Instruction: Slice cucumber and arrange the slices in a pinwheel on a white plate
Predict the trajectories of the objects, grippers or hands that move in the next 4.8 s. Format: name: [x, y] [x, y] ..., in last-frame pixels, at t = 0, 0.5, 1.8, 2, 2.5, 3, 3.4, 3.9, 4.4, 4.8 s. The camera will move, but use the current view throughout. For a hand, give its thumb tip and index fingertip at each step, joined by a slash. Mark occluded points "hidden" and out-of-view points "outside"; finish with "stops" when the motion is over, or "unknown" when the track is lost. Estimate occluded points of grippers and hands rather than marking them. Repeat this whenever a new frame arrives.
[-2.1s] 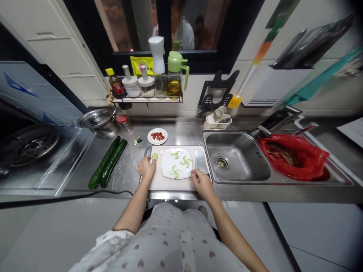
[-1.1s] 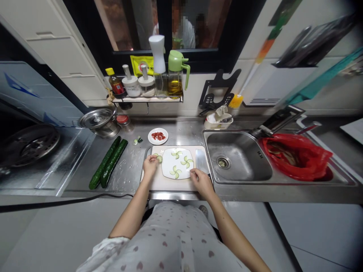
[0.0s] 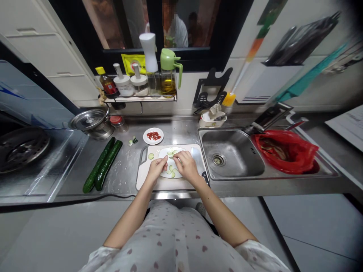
thin cucumber slice: [170, 160] [170, 161] [163, 159] stops
left hand: [169, 155]/[168, 165] [169, 157]/[169, 160] [163, 161]/[160, 159] [163, 160]/[160, 158] [162, 159]/[160, 156] stops
right hand: [175, 158]/[172, 158] [173, 161]/[170, 160] [166, 163]/[164, 165] [166, 162]/[164, 163] [165, 160]/[165, 162] [166, 162]/[165, 162] stops

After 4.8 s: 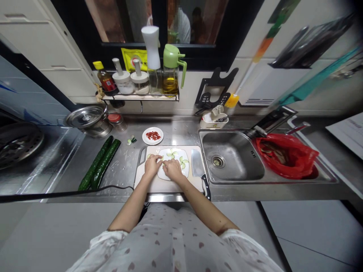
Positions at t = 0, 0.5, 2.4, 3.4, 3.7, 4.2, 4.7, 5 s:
thin cucumber slice: hidden hidden [153, 156] [170, 158] [168, 158] [164, 159] [162, 160] [162, 162]
left hand: [161, 160]/[162, 157] [161, 160]/[162, 158] [153, 155]/[150, 152] [169, 161]/[168, 153] [168, 161]/[167, 154] [163, 161]/[159, 159] [159, 162]/[158, 162] [158, 162]/[157, 160]
right hand: [164, 165]/[164, 164] [165, 165]/[165, 166] [184, 167]/[181, 167] [173, 160]/[173, 161] [171, 160]/[171, 161] [168, 159]/[167, 160] [166, 159]/[164, 161] [166, 159]/[164, 160]

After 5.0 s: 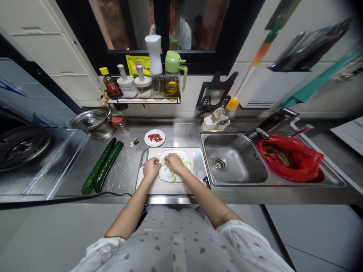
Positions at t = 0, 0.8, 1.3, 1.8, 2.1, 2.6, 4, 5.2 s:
left hand: [160, 164]/[159, 162] [162, 164]/[162, 164] [162, 164]/[163, 164] [163, 164]/[163, 163] [162, 164]/[163, 164] [163, 163]/[164, 163] [150, 142]/[150, 141] [150, 137]/[150, 138]
right hand: [167, 161]/[166, 162] [169, 163]/[169, 163] [170, 163]/[169, 164] [170, 163]/[170, 163] [170, 163]/[170, 164] [172, 162]/[171, 162] [188, 169]/[186, 170] [188, 167]/[186, 168]

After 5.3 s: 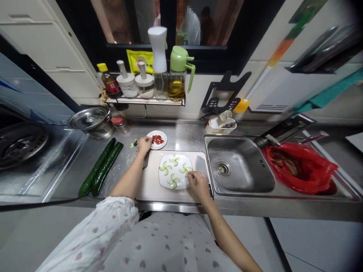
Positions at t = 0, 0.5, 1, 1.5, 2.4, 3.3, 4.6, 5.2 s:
small red chili piece: [154, 141] [166, 147] [174, 153] [176, 154] [175, 159] stops
right hand: [189, 175]/[187, 175] [184, 161]/[182, 163] [176, 154]/[175, 155] [177, 155]/[176, 156] [177, 159]/[176, 160] [177, 159]/[177, 159] [181, 165]/[180, 166] [180, 186]/[178, 188]

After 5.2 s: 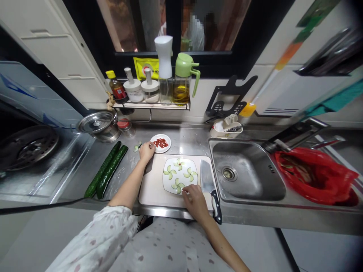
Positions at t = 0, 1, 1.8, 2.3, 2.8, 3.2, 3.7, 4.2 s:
small red chili piece: hidden hidden [156, 143] [161, 143] [174, 149] [178, 153] [182, 158] [188, 165]
left hand: [154, 146]/[154, 145] [156, 142]/[155, 143] [155, 141]/[155, 142] [162, 143]/[161, 142] [175, 151]/[173, 150] [179, 155]/[177, 153] [181, 158]/[180, 158] [184, 164]/[184, 163]
right hand: [184, 191]/[183, 193] [190, 188]/[188, 190] [190, 188]/[187, 190] [187, 185]/[185, 187] [185, 161]/[183, 162] [181, 155]/[180, 156] [184, 159]/[183, 160] [190, 164]/[189, 166]

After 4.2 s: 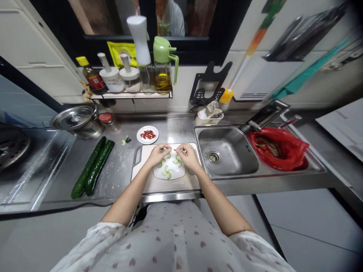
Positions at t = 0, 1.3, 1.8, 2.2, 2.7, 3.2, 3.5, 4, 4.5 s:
small red chili piece: [175, 150] [178, 159] stops
left hand: [172, 150]/[171, 150] [177, 159]/[176, 158] [178, 159]/[176, 158] [177, 158]/[176, 158] [178, 158]/[176, 158] [174, 154]/[173, 154] [166, 151]/[165, 151] [146, 143]/[145, 143] [142, 137]/[143, 135]
right hand: [178, 150]/[177, 152] [180, 159]/[180, 160] [181, 160]/[180, 159] [181, 159]/[181, 158] [181, 159]/[181, 159] [180, 158]/[179, 159] [176, 167]/[175, 169] [177, 172]/[175, 174] [180, 171]/[178, 172]

